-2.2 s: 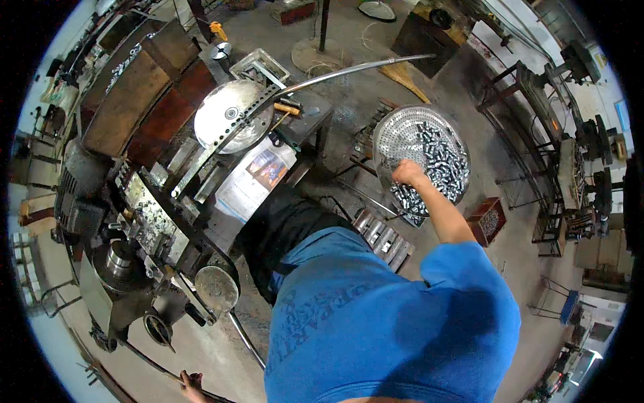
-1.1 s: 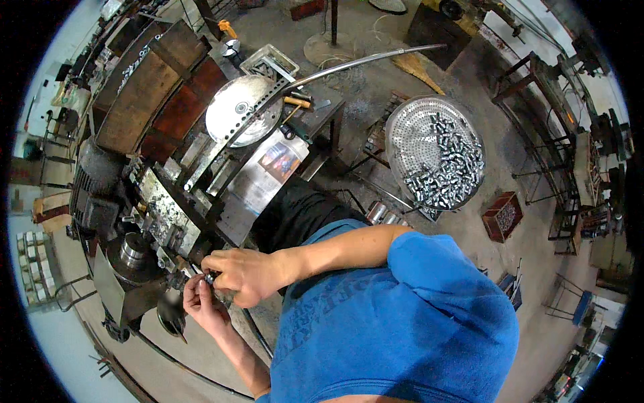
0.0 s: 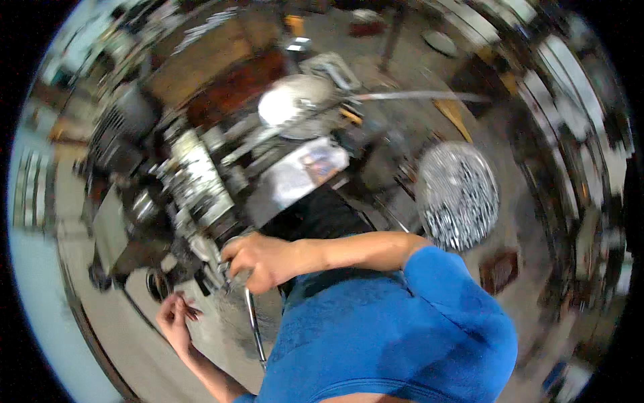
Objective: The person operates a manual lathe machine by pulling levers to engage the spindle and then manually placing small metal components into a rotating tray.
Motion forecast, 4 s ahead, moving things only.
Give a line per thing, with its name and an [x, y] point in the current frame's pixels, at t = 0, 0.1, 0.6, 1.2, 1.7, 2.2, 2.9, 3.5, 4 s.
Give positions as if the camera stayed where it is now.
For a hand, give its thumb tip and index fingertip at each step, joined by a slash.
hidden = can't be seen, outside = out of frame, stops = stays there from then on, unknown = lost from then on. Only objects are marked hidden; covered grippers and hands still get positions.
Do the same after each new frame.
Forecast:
long dark steel clamping lever: [161, 332] [161, 332] [169, 338] [170, 334] [150, 343] [164, 355] stops
long shiny feed lever with large disc: [418, 96] [418, 96] [418, 96] [418, 96] [418, 96] [418, 96] [427, 99] [417, 175] [423, 127]
small shiny metal fitting: [226, 267] [216, 256] [159, 190] [158, 191] [165, 183] stops
left hand: [178, 299]/[183, 295] [164, 314]/[164, 308] [195, 350]/[187, 350] [199, 350]/[187, 352] [169, 366]/[165, 366] [216, 280]/[211, 280] [222, 310]/[213, 304] [269, 305]/[267, 299] [272, 310]/[268, 302]
right hand: [253, 285]/[236, 275] [246, 271]/[228, 260] [180, 193]/[175, 185] [162, 193]/[165, 181] [188, 318]/[160, 314] [271, 364]/[218, 362] [431, 107]/[434, 99] [419, 190]/[426, 178] [433, 135]/[437, 121]

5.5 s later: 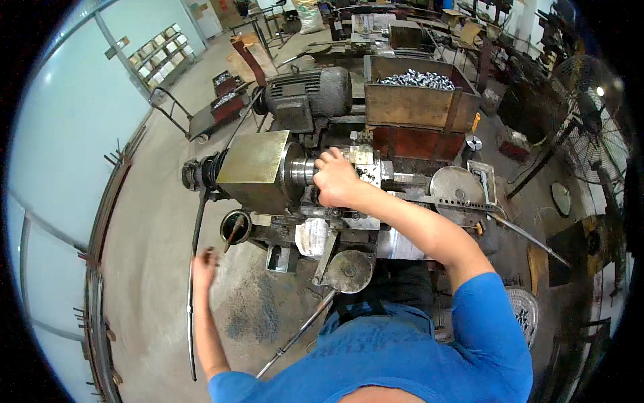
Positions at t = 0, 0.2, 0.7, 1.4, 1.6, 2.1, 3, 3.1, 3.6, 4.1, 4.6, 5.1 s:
long dark steel clamping lever: [191, 282] [193, 279] [209, 267] [206, 262] [211, 259] [207, 262] [198, 266] [201, 264] [209, 262] [211, 269] [211, 283] [176, 275]
small shiny metal fitting: hidden hidden hidden hidden hidden hidden hidden [506, 317] [520, 305] [334, 171] [326, 168] [322, 168]
left hand: [209, 256]/[207, 251] [202, 280]/[192, 285] [220, 283]/[214, 286] [216, 273]/[215, 274] [219, 264]/[218, 265] [215, 269]/[212, 270] [202, 267]/[201, 269] [206, 263]/[203, 265] [217, 274]/[216, 277] [223, 288]/[208, 278] [224, 307]/[213, 304] [170, 297]/[169, 297]
right hand: [331, 194]/[327, 182] [318, 190]/[318, 184] [326, 183]/[329, 173] [341, 345]/[317, 328] [401, 374]/[404, 354] [470, 273]/[461, 238] [506, 316]/[509, 318] [506, 317]/[509, 320] [512, 305]/[513, 303] [341, 194]/[335, 183] [325, 184]/[324, 177] [314, 175]/[320, 169]

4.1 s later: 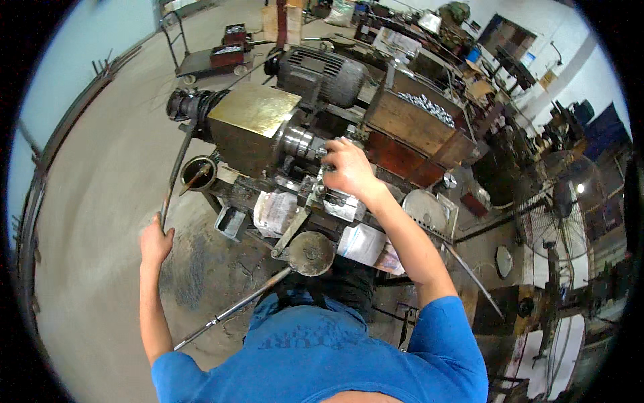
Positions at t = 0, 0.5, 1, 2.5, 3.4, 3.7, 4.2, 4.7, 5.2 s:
long dark steel clamping lever: [166, 207] [160, 222] [123, 203] [134, 216] [134, 216] [134, 216] [134, 216] [134, 216] [161, 220]
long shiny feed lever with large disc: [478, 282] [478, 282] [478, 282] [434, 314] [478, 273] [480, 278] stops
steel cross-slide lever with small disc: [233, 308] [233, 308] [233, 308] [244, 296] [242, 299] stops
lathe carriage with tool posts: [342, 196] [342, 196] [342, 196] [332, 178] [336, 179] [342, 181] stops
small shiny metal fitting: [326, 153] [315, 148] [314, 147] [309, 152] [309, 152] [309, 152] [309, 152] [309, 152] [302, 146]
left hand: [170, 232]/[157, 216] [164, 254]/[153, 247] [109, 226]/[108, 225] [264, 296]/[259, 291] [265, 299]/[264, 294] [216, 226]/[209, 218] [228, 225]/[219, 224] [197, 217]/[195, 210] [166, 232]/[152, 236]
right hand: [330, 176]/[328, 163] [313, 162]/[314, 155] [309, 148]/[315, 146] [421, 329]/[431, 327] [467, 275]/[482, 268] [423, 294]/[444, 280] [417, 296]/[421, 290] [343, 178]/[344, 163] [307, 166]/[309, 160]

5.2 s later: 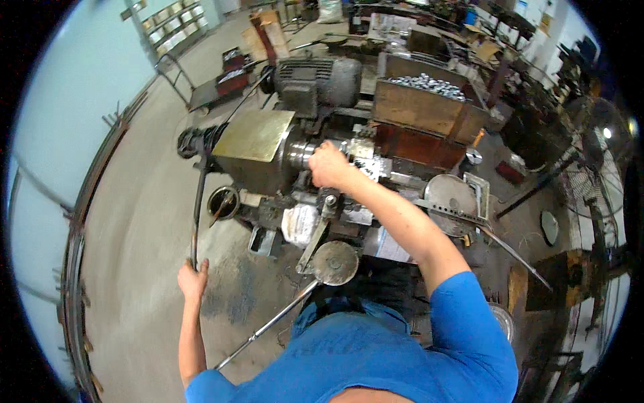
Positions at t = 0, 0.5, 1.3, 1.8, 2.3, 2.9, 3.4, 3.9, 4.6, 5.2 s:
long dark steel clamping lever: [194, 252] [194, 238] [217, 212] [186, 242] [193, 240] [195, 251] [165, 244] [167, 251] stops
long shiny feed lever with large disc: [518, 258] [518, 258] [518, 258] [518, 258] [518, 258] [518, 258] [518, 258] [518, 258] [517, 258] [473, 299]
steel cross-slide lever with small disc: [267, 325] [267, 325] [267, 325] [267, 325] [267, 325] [267, 325] [267, 325] [267, 325] [267, 325] [279, 309]
small shiny metal fitting: [313, 157] [386, 82] hidden hidden hidden hidden hidden hidden hidden hidden
small shiny metal fitting: hidden hidden hidden [472, 344] [437, 219] [322, 156] [318, 155] [324, 160] stops
left hand: [202, 261]/[190, 267] [204, 250]/[201, 251] [214, 255]/[214, 255] [193, 242]/[191, 245] [202, 250]/[199, 250] [203, 273]/[191, 265] [157, 264]/[155, 262] [199, 241]/[194, 237] [247, 257]/[245, 249] [299, 308]/[295, 301]
right hand: [320, 176]/[322, 170] [384, 106]/[385, 91] [467, 345]/[475, 346] [469, 343]/[474, 344] [445, 241]/[441, 224] [327, 171]/[328, 162] [317, 161]/[321, 153] [391, 183]/[387, 170] [514, 266]/[520, 255] [463, 317]/[474, 313]

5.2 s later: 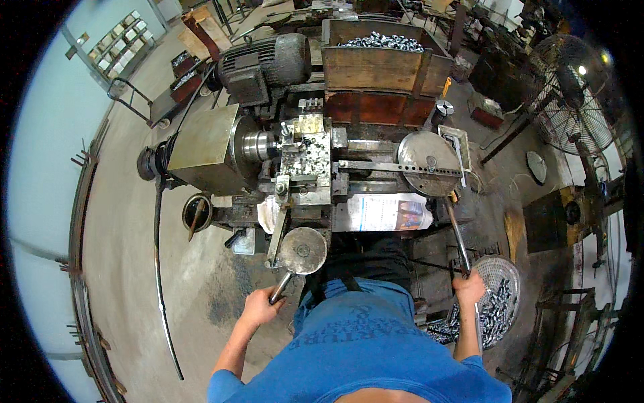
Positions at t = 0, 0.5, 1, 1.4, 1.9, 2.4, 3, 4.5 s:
long dark steel clamping lever: [157, 274] [157, 274] [157, 274] [157, 274] [157, 274] [163, 259] [172, 248] [174, 252]
long shiny feed lever with large disc: [465, 262] [472, 254] [507, 204] [508, 211] stops
small shiny metal fitting: [279, 146] [279, 146] [279, 146] [279, 146] [279, 146] [261, 146] [329, 31] hidden
left hand: [285, 301]/[280, 294] [282, 302]/[276, 298] [248, 263]/[246, 259] [239, 242]/[234, 248] [235, 252]/[228, 248] [173, 267]/[162, 273] [182, 261]/[182, 263] [183, 260]/[184, 262]
right hand: [460, 279]/[471, 273] [467, 268]/[478, 265] [483, 202]/[499, 188] [438, 259]/[444, 248] [381, 174]/[379, 153] [272, 163]/[272, 157] [332, 68]/[326, 41] [439, 220]/[434, 201]

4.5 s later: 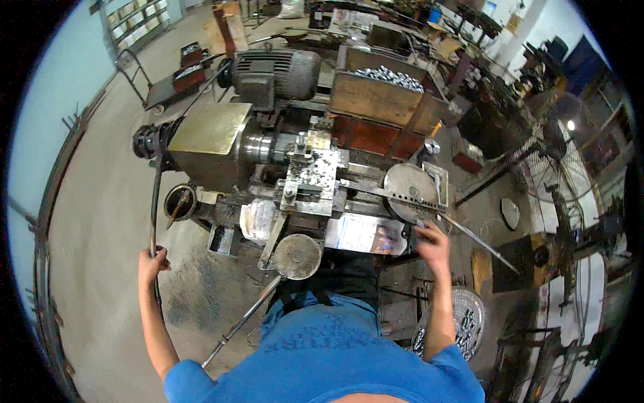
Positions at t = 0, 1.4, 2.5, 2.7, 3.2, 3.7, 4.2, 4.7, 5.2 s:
long dark steel clamping lever: [153, 240] [118, 244] [132, 254] [132, 254] [132, 254] [132, 254] [132, 254] [132, 254] [147, 245]
long shiny feed lever with large disc: [480, 242] hidden [471, 251] [445, 284] [438, 285] [484, 241] stops
small shiny metal fitting: [419, 226] [303, 146] [275, 155] [275, 155] [275, 155] [275, 155] [275, 155] [285, 149] [274, 151]
left hand: [163, 249]/[163, 251] [117, 254]/[114, 252] [196, 284]/[192, 276] [205, 306]/[203, 302] [211, 281]/[209, 275] [207, 238]/[202, 228] [222, 243]/[212, 242] [149, 221]/[147, 216] [158, 257]/[153, 258]
right hand: [420, 245]/[418, 227] [284, 160]/[279, 151] [469, 265]/[474, 261] [440, 301]/[450, 296] [431, 302]/[442, 297] [460, 243]/[475, 226] [439, 258]/[446, 247] [289, 170]/[287, 156] [275, 167]/[279, 161]

